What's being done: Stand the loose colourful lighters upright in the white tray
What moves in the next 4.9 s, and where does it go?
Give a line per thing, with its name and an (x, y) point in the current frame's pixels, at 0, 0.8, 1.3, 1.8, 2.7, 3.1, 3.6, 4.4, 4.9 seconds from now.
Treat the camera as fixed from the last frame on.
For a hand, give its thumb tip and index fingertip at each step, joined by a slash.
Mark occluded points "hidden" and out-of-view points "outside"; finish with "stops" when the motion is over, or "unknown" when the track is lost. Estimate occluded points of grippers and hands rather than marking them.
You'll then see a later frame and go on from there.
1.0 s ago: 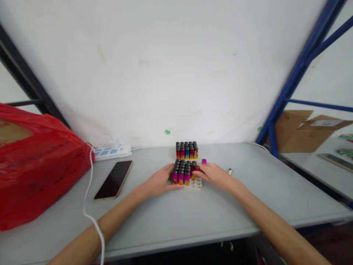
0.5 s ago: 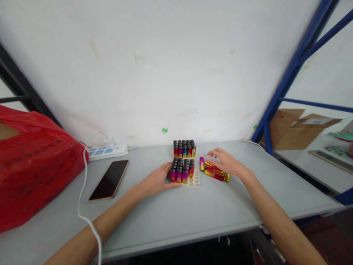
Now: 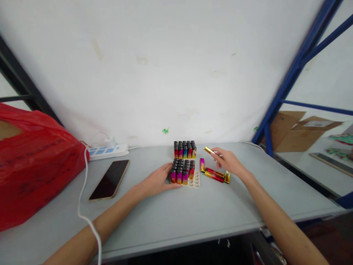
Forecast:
red and gold lighter: (211, 152) (206, 155) (207, 160) (197, 173) (189, 175) stops
silver and yellow lighter: (227, 177) (227, 177) (227, 177) (227, 177) (227, 177) (227, 177) (212, 164) (202, 166) (197, 167)
right hand: (211, 153)/(208, 155) (202, 152)/(204, 161) (199, 156)/(206, 167) (192, 168)/(203, 174) (207, 155)/(207, 159) (221, 165)/(226, 163) (210, 154)/(210, 157) (197, 165)/(209, 172) (196, 165)/(201, 172)

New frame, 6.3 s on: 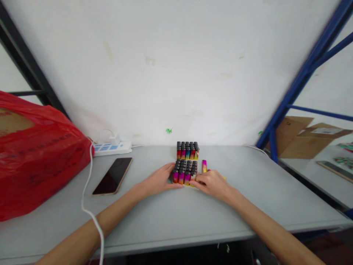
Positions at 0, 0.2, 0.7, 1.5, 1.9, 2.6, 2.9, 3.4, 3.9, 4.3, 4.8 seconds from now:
white lighter tray: (188, 180) (188, 181) (184, 173) (184, 173) (182, 176) (183, 178) (183, 178) (183, 179) (183, 179) stops
red and gold lighter: hidden hidden (214, 172) (213, 155) (206, 150) (205, 158) (203, 163) stops
magenta and gold lighter: (204, 166) (204, 166) (204, 166) (204, 166) (204, 166) (204, 166) (204, 166) (204, 166) (204, 166) (207, 157) (214, 150)
left hand: (184, 188)/(184, 167) (183, 187)/(183, 166) (180, 179)/(177, 163) (179, 179)/(176, 163) (177, 183)/(176, 163) (177, 185)/(178, 165) (177, 186)/(178, 164) (178, 185)/(178, 164) (178, 186)/(178, 164) (179, 185)/(178, 164) (180, 183)/(179, 164)
right hand: (190, 182)/(199, 189) (197, 176)/(205, 183) (210, 177)/(212, 175) (206, 150)/(206, 153) (196, 146)/(201, 157) (195, 158)/(201, 165) (195, 163)/(197, 168) (193, 167)/(194, 170) (200, 159)/(204, 155) (200, 156)/(202, 160) (205, 146)/(207, 157)

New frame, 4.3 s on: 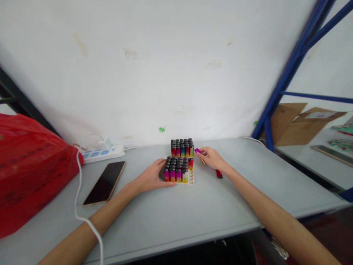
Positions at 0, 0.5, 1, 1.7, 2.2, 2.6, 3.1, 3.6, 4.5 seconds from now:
magenta and gold lighter: (200, 154) (206, 146) (206, 148) (193, 163) stops
red and gold lighter: (219, 174) (219, 174) (219, 174) (219, 174) (219, 171) (209, 152) (208, 154) (207, 153) (193, 166)
right hand: (195, 153)/(198, 157) (198, 143)/(202, 153) (198, 145)/(202, 155) (189, 164)/(193, 169) (213, 165)/(218, 161) (206, 154)/(207, 159) (202, 147)/(208, 155) (198, 149)/(207, 159) (191, 164)/(196, 172)

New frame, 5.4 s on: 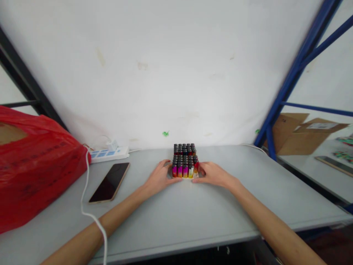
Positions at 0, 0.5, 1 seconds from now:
left hand: (182, 180)/(176, 171) (184, 177)/(178, 164) (180, 144)/(189, 147)
right hand: (192, 182)/(199, 175) (192, 175)/(199, 171) (197, 139)/(188, 141)

